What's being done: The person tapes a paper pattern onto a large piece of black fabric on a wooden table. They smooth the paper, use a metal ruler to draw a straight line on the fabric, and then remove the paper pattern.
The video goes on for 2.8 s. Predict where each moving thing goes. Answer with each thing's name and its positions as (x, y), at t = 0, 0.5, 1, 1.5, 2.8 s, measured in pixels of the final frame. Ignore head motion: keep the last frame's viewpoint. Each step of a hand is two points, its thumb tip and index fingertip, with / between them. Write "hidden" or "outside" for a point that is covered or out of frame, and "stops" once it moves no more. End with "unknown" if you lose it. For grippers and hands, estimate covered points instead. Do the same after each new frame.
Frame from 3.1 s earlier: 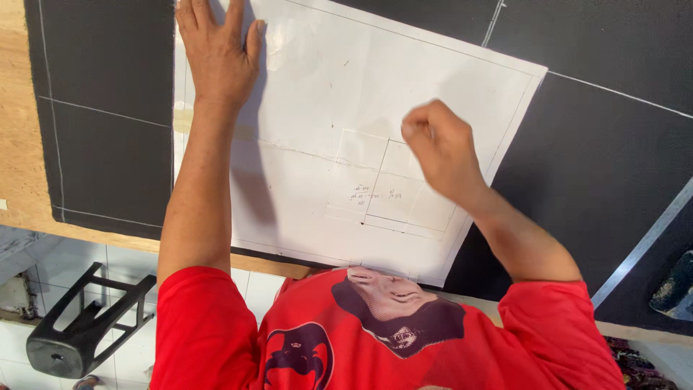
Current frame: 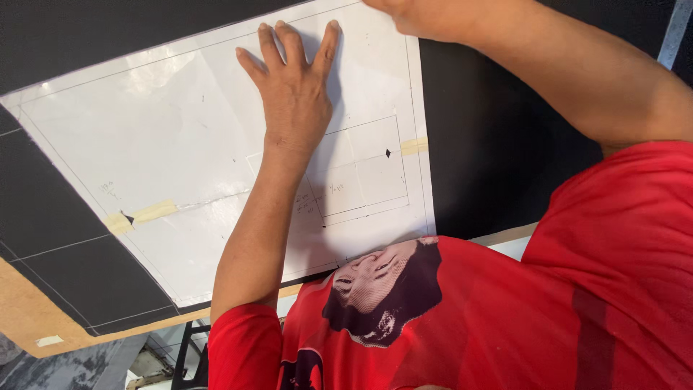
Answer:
left hand: (298, 74)/(331, 22) (351, 64)/(375, 25) (335, 54)/(355, 12) (251, 159)/(235, 124) (209, 239)/(188, 226)

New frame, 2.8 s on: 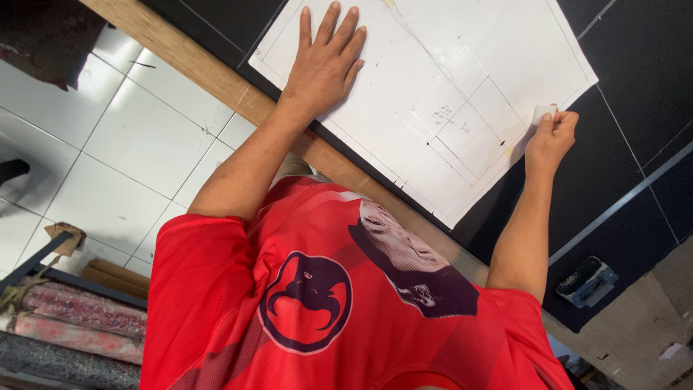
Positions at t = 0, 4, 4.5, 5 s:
white tailor's chalk: (544, 114) hidden (487, 220) (482, 211)
left hand: (361, 60)/(362, 28) (452, 190)/(485, 153) unknown
right hand: (550, 114)/(550, 121) (454, 221)/(463, 208) (484, 226)/(497, 216) (481, 214)/(489, 208)

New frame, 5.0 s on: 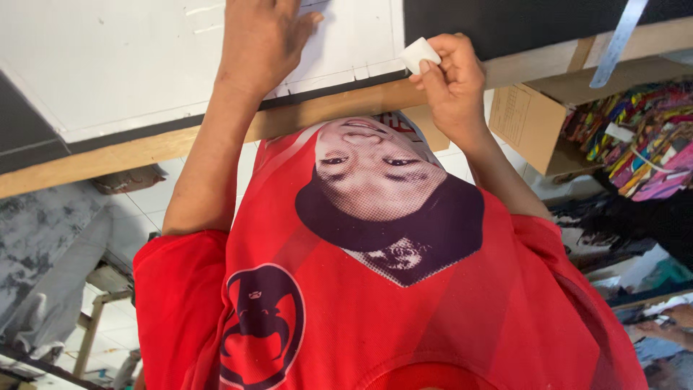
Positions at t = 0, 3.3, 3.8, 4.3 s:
white tailor's chalk: (420, 55) (215, 31) (236, 24) (207, 45)
right hand: (423, 59)/(427, 42) (221, 41)/(209, 17) (239, 34)/(230, 7) (230, 49)/(208, 42)

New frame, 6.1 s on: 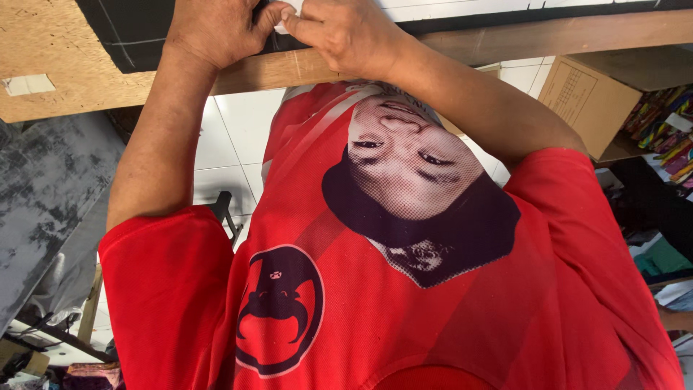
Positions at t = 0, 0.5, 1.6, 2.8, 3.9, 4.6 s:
white tailor's chalk: (281, 26) (418, 14) hidden outside hidden outside
left hand: (282, 9)/(261, 4) (281, 9)/outside outside (404, 7)/outside (381, 12)/outside outside
right hand: (307, 29)/(295, 26) (437, 17)/(431, 18) unknown

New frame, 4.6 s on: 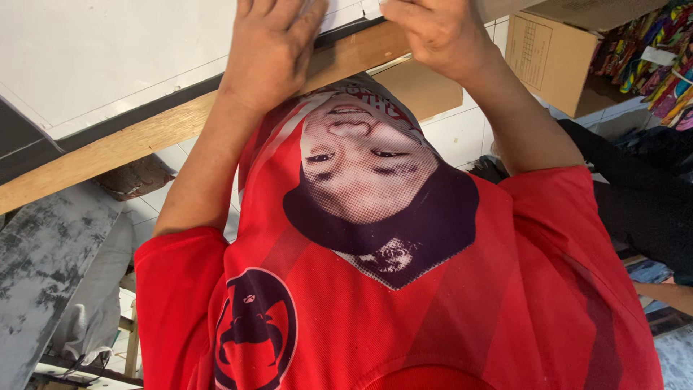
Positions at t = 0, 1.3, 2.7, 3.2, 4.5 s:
white tailor's chalk: (372, 9) (423, 2) outside hidden outside
left hand: (299, 40)/(317, 6) (312, 52)/(343, 19) (304, 48)/(327, 16) (306, 23)/outside (342, 11)/outside
right hand: (412, 12)/(392, 12) (440, 8)/(436, 2) outside outside outside

